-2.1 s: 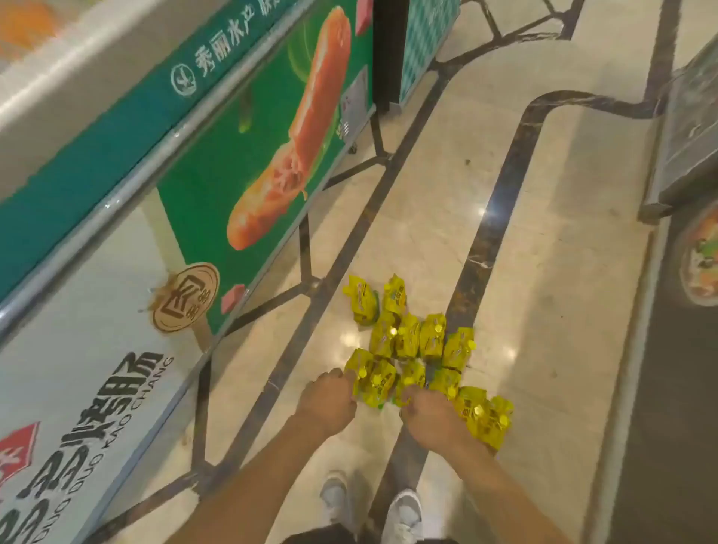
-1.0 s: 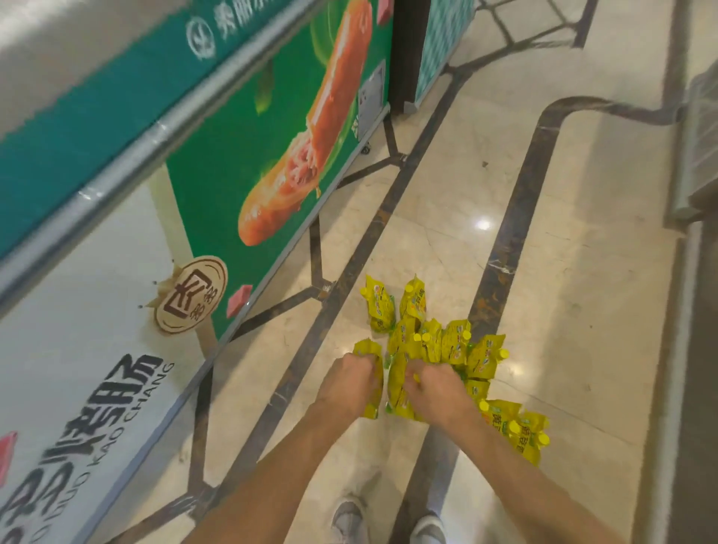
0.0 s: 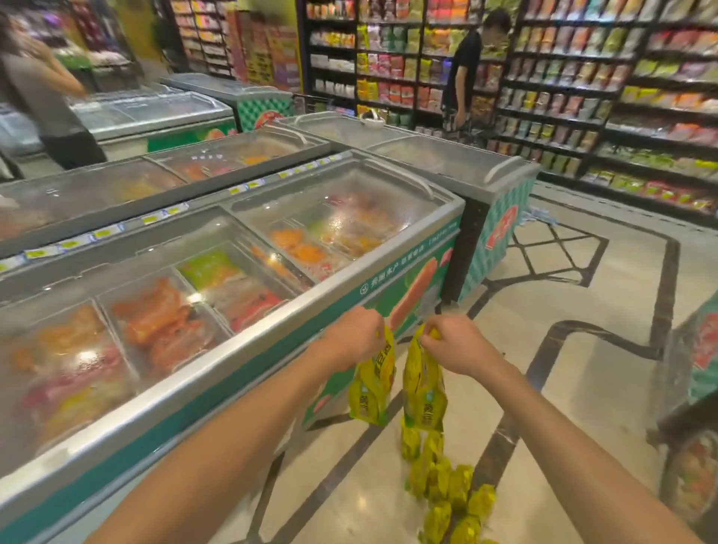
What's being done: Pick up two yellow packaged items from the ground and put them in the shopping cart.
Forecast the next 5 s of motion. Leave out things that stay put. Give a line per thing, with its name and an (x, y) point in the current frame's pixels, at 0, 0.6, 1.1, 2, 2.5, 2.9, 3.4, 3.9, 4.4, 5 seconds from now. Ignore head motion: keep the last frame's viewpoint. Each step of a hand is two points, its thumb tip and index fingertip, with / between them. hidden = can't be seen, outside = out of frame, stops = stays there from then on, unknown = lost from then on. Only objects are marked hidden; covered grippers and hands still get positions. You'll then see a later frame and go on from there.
yellow spouted sauce pouch: (372, 381) (232, 502) outside outside outside outside outside outside outside hidden
yellow spouted sauce pouch: (424, 384) (298, 435) outside outside outside outside outside outside outside hidden
left hand: (375, 335)/(372, 344) (205, 437)/(206, 455) outside outside outside outside outside unknown
right hand: (420, 335)/(424, 342) (276, 394)/(285, 401) outside outside outside outside outside outside outside (376, 428)/(384, 444)

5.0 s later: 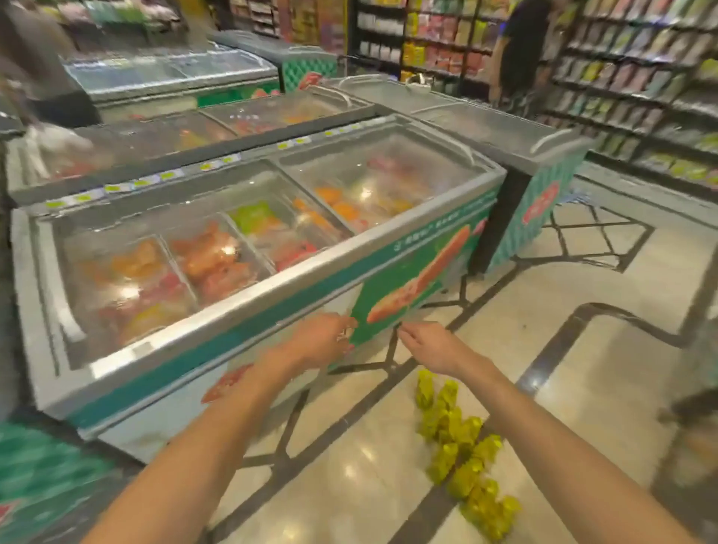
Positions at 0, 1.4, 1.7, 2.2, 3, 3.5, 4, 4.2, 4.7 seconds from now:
yellow spouted sauce pouch: (442, 462) (442, 462) (442, 462) (445, 455) (495, 352) (513, 281) (485, 292) (451, 308) (286, 402)
yellow spouted sauce pouch: (466, 478) (466, 478) (466, 478) (464, 473) (536, 376) (566, 299) (532, 292) (490, 303) (340, 355)
left hand: (356, 341)/(360, 327) (468, 410)/(470, 408) (454, 439)/(456, 434) (446, 445)/(446, 448) (515, 328)/(515, 334) (545, 240)/(538, 248) (500, 246)/(495, 252) (456, 261)/(452, 271) (258, 363)/(261, 382)
right hand: (406, 332)/(411, 347) (501, 436)/(497, 440) (478, 458)/(474, 460) (472, 464)/(471, 467) (559, 353)/(555, 361) (601, 255)/(597, 267) (547, 244)/(549, 256) (496, 256)/(493, 264) (324, 310)/(333, 321)

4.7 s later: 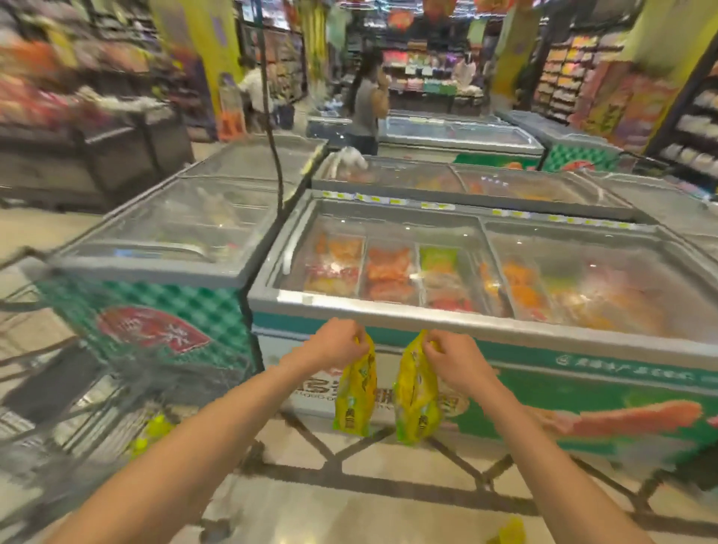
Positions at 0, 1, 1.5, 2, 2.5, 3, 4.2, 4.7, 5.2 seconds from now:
yellow spouted sauce pouch: (356, 387) (134, 366) (165, 361) (172, 384) (179, 388) (179, 388) hidden hidden hidden
yellow spouted sauce pouch: (416, 390) (196, 357) (218, 388) (234, 411) (228, 418) (228, 418) (228, 418) hidden hidden
left hand: (357, 344)/(350, 358) (131, 338)/(138, 348) (172, 361)/(178, 367) (186, 391)/(193, 394) (132, 352)/(130, 351) (72, 262)/(64, 255) (337, 310)/(352, 280) (530, 461)/(552, 434) outside
right hand: (426, 344)/(427, 357) (167, 318)/(169, 320) (188, 346)/(189, 349) (205, 369)/(204, 373) (163, 332)/(161, 336) (112, 247)/(108, 250) (377, 333)/(379, 323) (617, 533)/(603, 512) outside

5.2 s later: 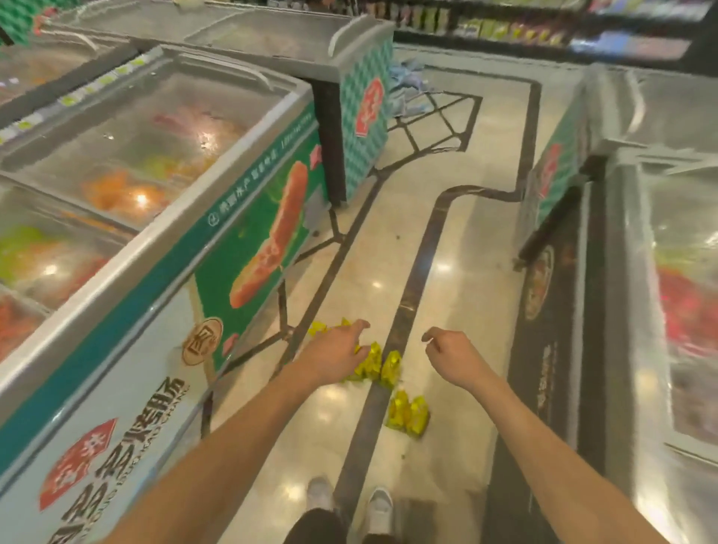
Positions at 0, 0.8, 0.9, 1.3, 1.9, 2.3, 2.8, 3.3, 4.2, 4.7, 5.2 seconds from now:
yellow spouted sauce pouch: (398, 409) (398, 409) (398, 409) (398, 404) (397, 400) (411, 359) (413, 293) (396, 280) (235, 367) outside outside
yellow spouted sauce pouch: (417, 416) (417, 416) (417, 416) (416, 410) (420, 416) (439, 383) (465, 314) (457, 290) (294, 332) outside outside
left hand: (369, 347)/(367, 325) (395, 375)/(398, 366) (394, 382)/(397, 373) (402, 404)/(405, 397) (398, 394)/(400, 398) (411, 347)/(410, 356) (421, 256)/(425, 270) (403, 240)/(400, 249) (203, 332)/(211, 334) outside outside
right hand: (431, 346)/(425, 348) (429, 391)/(427, 391) (423, 398)/(421, 395) (410, 403)/(409, 403) (424, 408)/(423, 411) (445, 370)/(441, 375) (476, 291)/(471, 294) (475, 241)/(468, 246) (268, 292)/(271, 304) outside outside

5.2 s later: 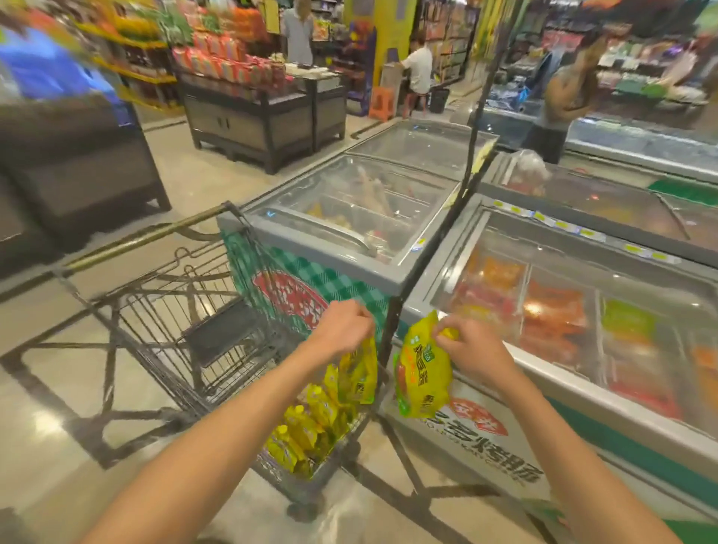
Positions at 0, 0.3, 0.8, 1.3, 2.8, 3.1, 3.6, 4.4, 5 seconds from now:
yellow spouted sauce pouch: (359, 368) (289, 349) (247, 359) (247, 398) (255, 418) (255, 418) (255, 418) hidden hidden
yellow spouted sauce pouch: (422, 369) (340, 331) (270, 349) (273, 391) (277, 402) (277, 402) (277, 402) hidden hidden
left hand: (366, 330)/(363, 340) (280, 317)/(285, 329) (242, 350)/(248, 358) (250, 398)/(252, 399) (187, 283)/(188, 273) (203, 309)/(204, 302) (334, 340)/(342, 324) outside outside
right hand: (440, 341)/(434, 345) (345, 303)/(339, 310) (269, 335)/(265, 339) (268, 377)/(266, 381) (221, 272)/(211, 271) (242, 296)/(234, 292) (374, 355)/(370, 352) outside unknown

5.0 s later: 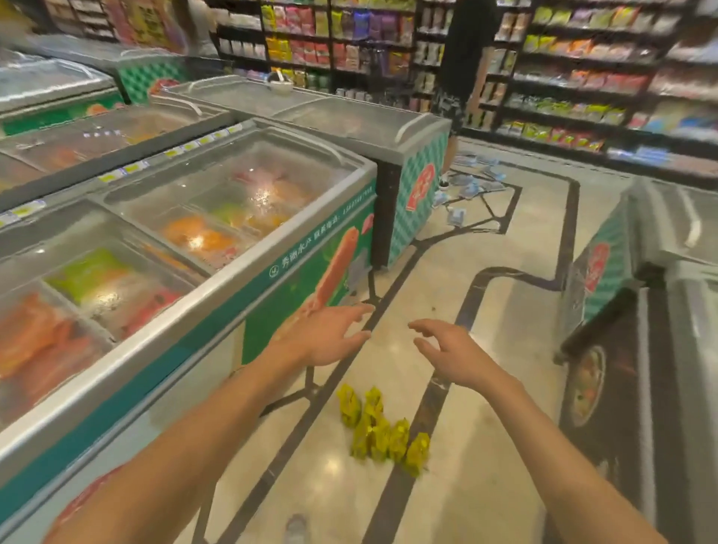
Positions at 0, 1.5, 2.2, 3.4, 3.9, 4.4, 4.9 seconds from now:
yellow spouted sauce pouch: (362, 437) (364, 410) (364, 410) (352, 239) (335, 238) (256, 297) (21, 504)
yellow spouted sauce pouch: (380, 439) (377, 414) (378, 420) (389, 237) (369, 230) (293, 267) (59, 426)
left hand: (372, 331)/(373, 308) (367, 424)/(369, 419) (365, 415)/(365, 421) (375, 212)/(373, 221) (336, 207)/(334, 217) (236, 262)/(239, 271) outside
right hand: (416, 338)/(409, 325) (376, 424)/(376, 421) (382, 424)/(382, 420) (412, 211)/(411, 222) (376, 201)/(376, 212) (273, 235)/(272, 244) (23, 384)/(34, 397)

